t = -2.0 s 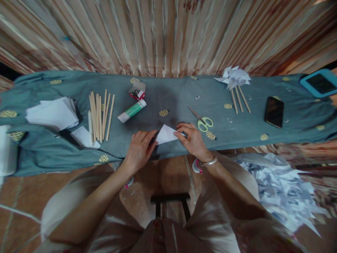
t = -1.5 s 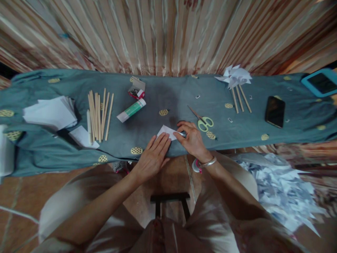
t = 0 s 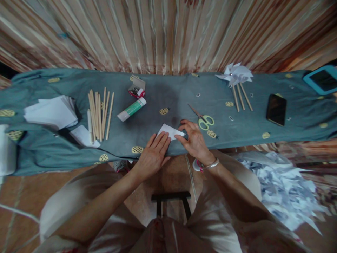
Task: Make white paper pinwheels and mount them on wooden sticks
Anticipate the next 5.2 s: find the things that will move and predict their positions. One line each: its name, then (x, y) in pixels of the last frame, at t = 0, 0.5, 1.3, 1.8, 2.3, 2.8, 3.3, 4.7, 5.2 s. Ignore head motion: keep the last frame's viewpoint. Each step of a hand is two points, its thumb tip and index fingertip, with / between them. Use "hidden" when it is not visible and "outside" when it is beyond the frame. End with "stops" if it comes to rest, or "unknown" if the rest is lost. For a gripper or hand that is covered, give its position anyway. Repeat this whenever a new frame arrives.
white paper square: (169, 131) (169, 134) (167, 132) (166, 134) (165, 137) (163, 128) (162, 117) (159, 108) (161, 110)
green-handled scissors: (201, 118) (201, 118) (201, 118) (201, 118) (201, 118) (201, 118) (202, 118) (183, 134) (182, 134)
left hand: (169, 156)/(171, 139) (160, 156)/(163, 142) (150, 159)/(153, 147) (153, 156)/(153, 148) (156, 139)/(153, 127) (160, 134)/(154, 141) (154, 122)/(148, 131) (153, 114)/(148, 122) (154, 115)/(150, 124)
right hand: (175, 134)/(177, 131) (182, 133)/(183, 131) (183, 132)/(178, 126) (175, 131)/(173, 126) (174, 132)/(170, 132) (178, 126)/(173, 123) (206, 124)/(205, 118) (182, 143)/(176, 138) (182, 143)/(176, 138)

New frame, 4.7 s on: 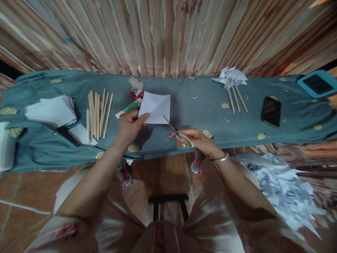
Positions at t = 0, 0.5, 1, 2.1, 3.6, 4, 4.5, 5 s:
white paper square: (155, 108) (157, 110) (157, 110) (160, 113) (161, 114) (159, 111) (166, 118) (174, 125)
green-handled scissors: (177, 133) (177, 133) (176, 133) (176, 132) (178, 133) (181, 133) (199, 115) (194, 115)
left hand: (149, 114)/(144, 121) (151, 115)/(146, 123) (151, 115)/(145, 124) (154, 118)/(150, 124) (156, 120)/(152, 126) (155, 117)/(151, 121) (162, 123)/(157, 128) (166, 129)/(158, 135)
right hand: (176, 142)/(172, 137) (176, 141)/(171, 137) (175, 142)/(171, 138) (175, 143)/(172, 139) (176, 143)/(173, 138) (181, 142)/(177, 141) (196, 118)/(190, 118) (185, 125)/(186, 118)

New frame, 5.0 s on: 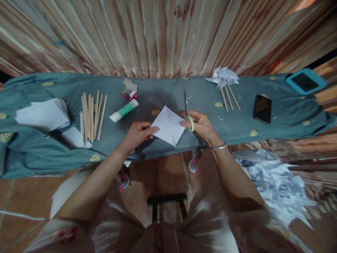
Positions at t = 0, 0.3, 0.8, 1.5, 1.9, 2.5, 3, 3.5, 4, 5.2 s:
white paper square: (168, 125) (172, 120) (156, 110) (134, 103) (138, 107) (140, 107) (141, 108) (142, 108) (142, 108) (145, 109)
green-handled scissors: (187, 115) (193, 111) (178, 113) (165, 132) (163, 136) (161, 133) stops
left hand: (160, 129)/(153, 135) (153, 122)/(149, 126) (170, 127)/(166, 122) (137, 107)/(138, 104) (142, 110)/(146, 106) (144, 110)/(146, 106) (145, 111)/(147, 108) (144, 110)/(146, 106) (145, 111)/(145, 107) (148, 113)/(147, 112)
right hand: (179, 125)/(180, 118) (183, 119)/(186, 114) (167, 116)/(173, 113) (157, 140)/(160, 136) (156, 146)/(160, 144) (156, 141)/(158, 143) (155, 141)/(158, 142) stops

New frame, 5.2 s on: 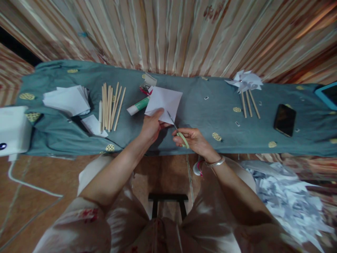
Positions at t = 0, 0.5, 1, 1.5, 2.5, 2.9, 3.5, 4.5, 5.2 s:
white paper square: (164, 105) (165, 104) (166, 105) (167, 106) (167, 105) (162, 101) (167, 109) (186, 115) (170, 115)
green-handled scissors: (177, 131) (178, 130) (178, 130) (178, 129) (178, 130) (178, 131) (201, 114) (214, 105) (199, 109)
left hand: (167, 109)/(165, 108) (170, 114)/(165, 111) (170, 114)/(166, 113) (171, 115)/(167, 113) (171, 114)/(166, 112) (166, 112)/(161, 108) (169, 116)/(165, 113) (169, 123)/(168, 126) (169, 113)/(169, 113)
right hand: (172, 141)/(173, 137) (173, 139)/(173, 136) (173, 140)/(173, 136) (173, 139)/(173, 135) (172, 140)/(173, 136) (175, 140)/(175, 140) (200, 115)/(192, 118) (199, 110)/(204, 108) (184, 112)/(189, 110)

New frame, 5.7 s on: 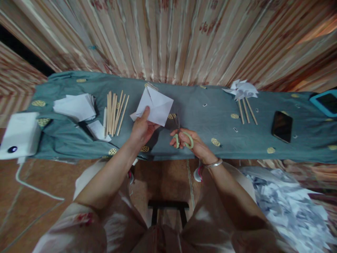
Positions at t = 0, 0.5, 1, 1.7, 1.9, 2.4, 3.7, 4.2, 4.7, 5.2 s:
white paper square: (154, 107) (158, 107) (159, 107) (158, 108) (159, 108) (159, 109) (162, 113) (162, 113) (162, 113) (155, 109)
green-handled scissors: (179, 131) (172, 137) (172, 136) (172, 137) (172, 137) (172, 136) (173, 136) (172, 136) (172, 136) (179, 139)
left hand: (151, 104)/(154, 106) (153, 105)/(156, 106) (154, 106)/(157, 107) (152, 107)/(155, 106) (153, 110)/(156, 107) (154, 109)/(156, 107) (158, 112)/(161, 112) (158, 112)/(160, 111) (157, 112)/(160, 110) (149, 108)/(152, 105)
right hand: (178, 133)/(171, 136) (168, 142)/(169, 145) (168, 142)/(169, 145) (167, 144)/(168, 146) (167, 144)/(168, 145) (166, 144)/(167, 145) (166, 143)/(168, 144) (167, 143)/(168, 144) (166, 143)/(168, 144) (176, 146)/(177, 150)

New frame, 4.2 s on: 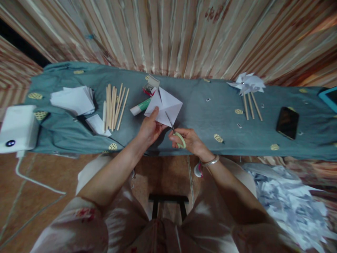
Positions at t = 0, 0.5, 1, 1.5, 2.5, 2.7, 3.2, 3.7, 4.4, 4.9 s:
white paper square: (164, 107) (164, 107) (156, 102) (173, 119) (173, 115) (171, 112) (158, 103) (163, 105) stops
green-handled scissors: (174, 131) (174, 131) (181, 135) (200, 116) (191, 119) (190, 119) (180, 133) stops
left hand: (159, 106)/(161, 105) (158, 106)/(161, 104) (150, 102)/(153, 98) (168, 115)/(171, 114) (176, 117)/(176, 116) (166, 111)/(168, 109) (153, 102)/(158, 101) (158, 106)/(163, 104) stops
right hand: (168, 138)/(170, 140) (168, 138)/(169, 139) (178, 142)/(179, 145) (192, 120)/(190, 120) (179, 123)/(183, 120) (177, 123)/(181, 123) (176, 140)/(176, 143) stops

